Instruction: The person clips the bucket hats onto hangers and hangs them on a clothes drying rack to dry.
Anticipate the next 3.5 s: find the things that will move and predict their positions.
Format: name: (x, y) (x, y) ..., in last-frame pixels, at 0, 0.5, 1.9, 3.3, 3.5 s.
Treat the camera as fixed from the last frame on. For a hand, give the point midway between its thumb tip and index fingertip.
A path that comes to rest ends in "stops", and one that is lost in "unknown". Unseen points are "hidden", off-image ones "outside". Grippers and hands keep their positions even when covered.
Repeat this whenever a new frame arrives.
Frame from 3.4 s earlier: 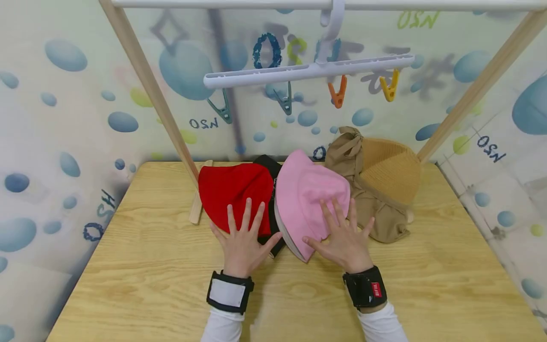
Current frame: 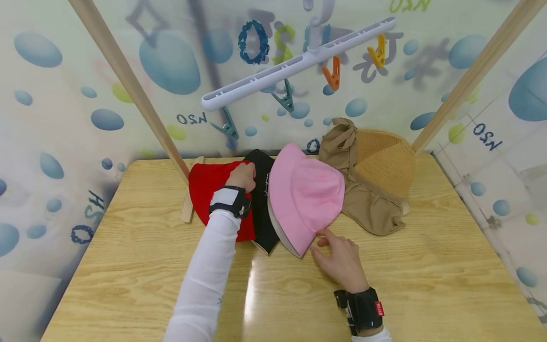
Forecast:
red bucket hat: (215, 195) (218, 193) (223, 192) (209, 184) (207, 184)
left hand: (248, 180) (245, 181) (218, 167) (194, 156) (193, 156)
right hand: (309, 241) (309, 243) (302, 233) (223, 92) (219, 76)

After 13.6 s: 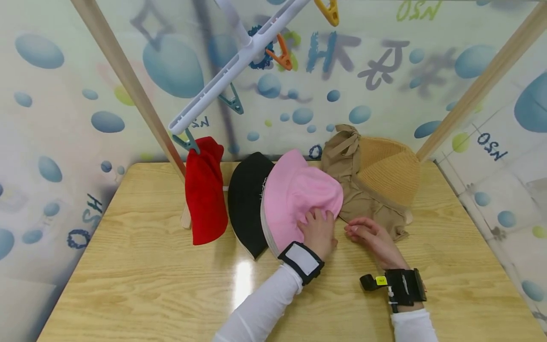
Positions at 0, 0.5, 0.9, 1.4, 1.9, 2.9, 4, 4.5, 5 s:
pink bucket hat: (298, 198) (293, 199) (289, 201) (282, 202) (275, 200) (266, 187) (247, 179) (240, 175) (238, 172)
left hand: (327, 227) (315, 218) (309, 220) (300, 222) (290, 220) (261, 187) (233, 166) (225, 156) (218, 152)
right hand: (348, 227) (345, 228) (345, 229) (344, 231) (342, 232) (340, 231) (324, 206) (303, 175) (284, 151)

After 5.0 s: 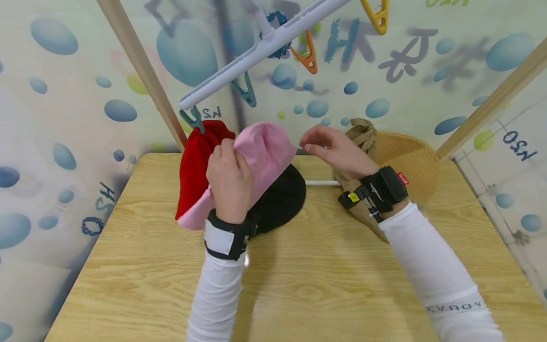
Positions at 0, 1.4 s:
right hand: (299, 146) (242, 71)

